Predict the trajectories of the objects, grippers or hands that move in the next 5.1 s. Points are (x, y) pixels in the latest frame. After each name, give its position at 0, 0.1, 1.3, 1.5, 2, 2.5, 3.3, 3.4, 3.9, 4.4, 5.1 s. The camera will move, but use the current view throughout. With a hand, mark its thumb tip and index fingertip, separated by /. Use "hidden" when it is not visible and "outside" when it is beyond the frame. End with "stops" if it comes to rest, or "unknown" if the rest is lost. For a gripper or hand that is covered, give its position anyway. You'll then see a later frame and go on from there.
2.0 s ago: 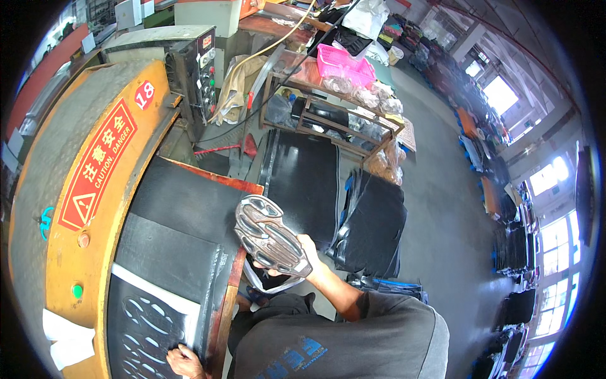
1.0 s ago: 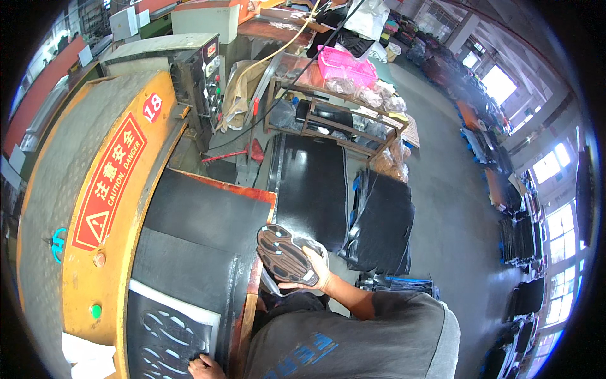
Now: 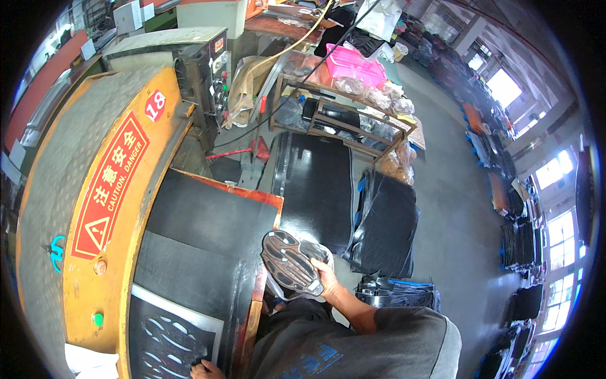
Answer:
sole-shaped cutting die: (291, 262) (288, 266) (201, 251) (201, 251) (201, 251) (201, 251) (201, 251) (201, 251) (201, 251) (191, 243) (185, 276)
left hand: (203, 359)/(206, 367) (203, 358)/(203, 364) (249, 274)/(243, 285) (249, 280)/(242, 292) (251, 284)/(244, 295) (252, 283)/(245, 294) (252, 283)/(245, 294) (252, 283)/(245, 295) (257, 278)/(252, 287) (216, 366)/(225, 367) outside
right hand: (313, 257)/(295, 256) (313, 257)/(288, 259) (218, 113)/(217, 119) (227, 71)/(226, 73) (223, 61)/(225, 64) (223, 61)/(224, 64) (223, 61)/(223, 65) (223, 61)/(223, 65) (225, 180)/(222, 174) (215, 256)/(202, 238) (204, 315)/(214, 304)

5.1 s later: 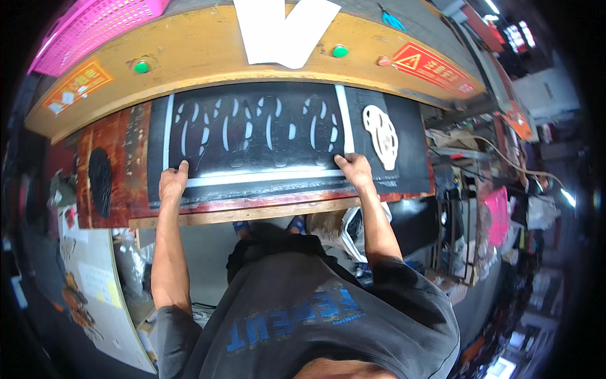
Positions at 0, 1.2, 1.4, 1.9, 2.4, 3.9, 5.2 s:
black rubber sheet: (258, 129) (248, 145) (253, 146) (249, 142) (247, 142) (254, 148) (259, 146)
black rubber sole cutouts (bunch): (192, 133) (193, 170) (199, 168) (196, 166) (222, 79) (239, 159) (262, 29)
left hand: (184, 162)/(178, 174) (181, 207)/(191, 203) (182, 212)/(181, 210) (194, 180)/(201, 189) (193, 194)/(199, 194) (209, 182)/(207, 187) (236, 195)/(236, 202)
right hand: (338, 158)/(345, 165) (195, 210)/(191, 197) (203, 178)/(204, 182) (198, 174)/(201, 184) (231, 52)/(225, 64) (243, 155)/(242, 165) (306, 15)/(305, 19)

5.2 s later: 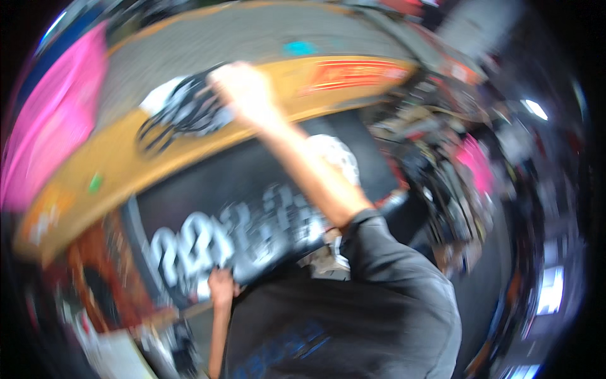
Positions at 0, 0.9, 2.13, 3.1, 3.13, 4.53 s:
black rubber sole cutouts (bunch): (185, 109) (246, 191) (258, 215) (255, 224) (255, 224) (263, 226)
left hand: (224, 267)/(227, 273) (247, 261)/(248, 269) (262, 259)/(256, 261) (260, 257)/(260, 260) (262, 257)/(261, 260) (254, 249)/(271, 257)
right hand: (212, 91)/(213, 93) (271, 233)/(258, 225) (264, 228)/(259, 223) (272, 251)/(266, 246) (272, 251)/(266, 245) (269, 243)/(269, 243)

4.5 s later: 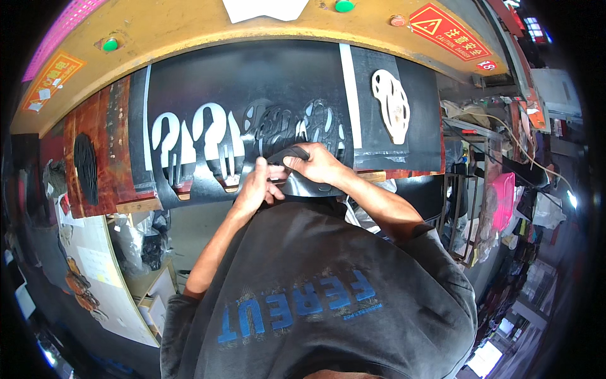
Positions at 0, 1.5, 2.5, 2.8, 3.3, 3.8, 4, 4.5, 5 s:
black rubber sheet: (251, 118) (256, 116) (252, 102) (249, 100) (179, 146) (135, 133) (135, 133) (219, 115) (287, 106)
black rubber sole cutouts (bunch): (287, 137) (339, 85) (355, 103) (319, 102) (132, 111) (78, 156) (89, 159) (87, 164) (87, 164)
left hand: (266, 159)/(281, 176) (262, 151)/(263, 146) (273, 139)/(270, 142) (262, 146)/(257, 134) (209, 173)/(215, 169) (143, 208)/(151, 204) (147, 210)/(154, 206) (219, 180)/(226, 180) (300, 169)/(296, 163)
right hand: (285, 160)/(285, 159) (341, 90)/(334, 83) (383, 103)/(367, 94) (370, 95)/(348, 88) (126, 89)/(125, 99) (82, 171)/(73, 162) (102, 191)/(91, 175) (251, 154)/(252, 142) (327, 195)/(333, 166)

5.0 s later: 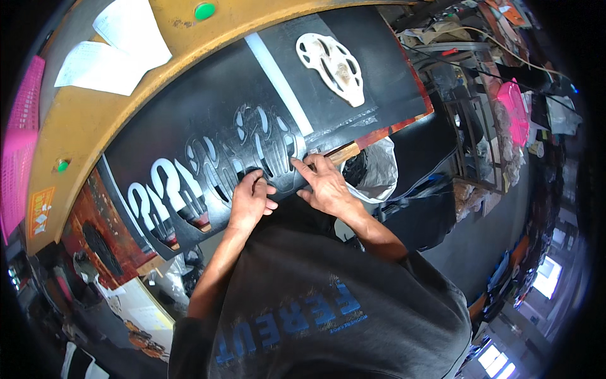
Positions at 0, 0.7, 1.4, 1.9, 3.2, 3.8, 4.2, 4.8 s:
black rubber sheet: (204, 142) (204, 150) (199, 150) (196, 153) (187, 149) (201, 148) (205, 141) (205, 141)
black rubber sole cutout: (268, 144) (268, 144) (270, 146) (278, 61) (259, 123) (271, 43) (238, 109) (265, 145)
left hand: (264, 180)/(262, 173) (256, 181)/(253, 179) (264, 174)/(272, 176) (268, 171)/(272, 181) (272, 130)/(281, 144) (280, 177)/(275, 177) (234, 134)/(240, 135) (260, 104)/(259, 105)
right hand: (304, 192)/(296, 161) (300, 159)/(307, 129) (306, 161)/(299, 132) (287, 44)/(285, 50) (261, 107)/(260, 117) outside/(265, 12) (238, 103)/(237, 99) (254, 188)/(256, 181)

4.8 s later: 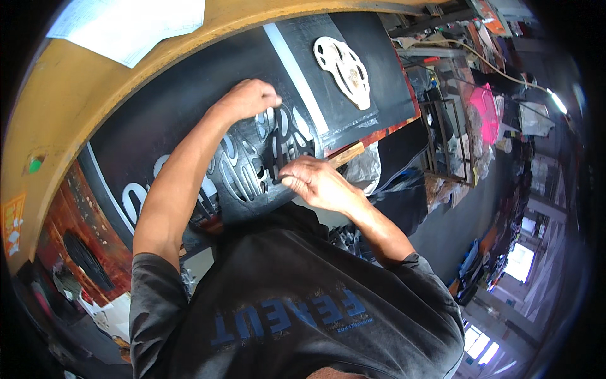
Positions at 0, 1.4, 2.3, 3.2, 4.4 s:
black rubber sheet: (204, 123) (204, 123) (204, 123) (188, 143) (200, 139)
black rubber sole cutout: (284, 142) (255, 189) (62, 261) (86, 260) (86, 260)
left hand: (276, 101)/(272, 101) (222, 148)/(228, 144) (144, 265)/(150, 256) (166, 242)/(171, 235) (193, 148)/(193, 139)
right hand: (284, 184)/(283, 177) (292, 197)/(278, 163) (53, 267)/(50, 262) (182, 200)/(175, 193) (224, 136)/(211, 125)

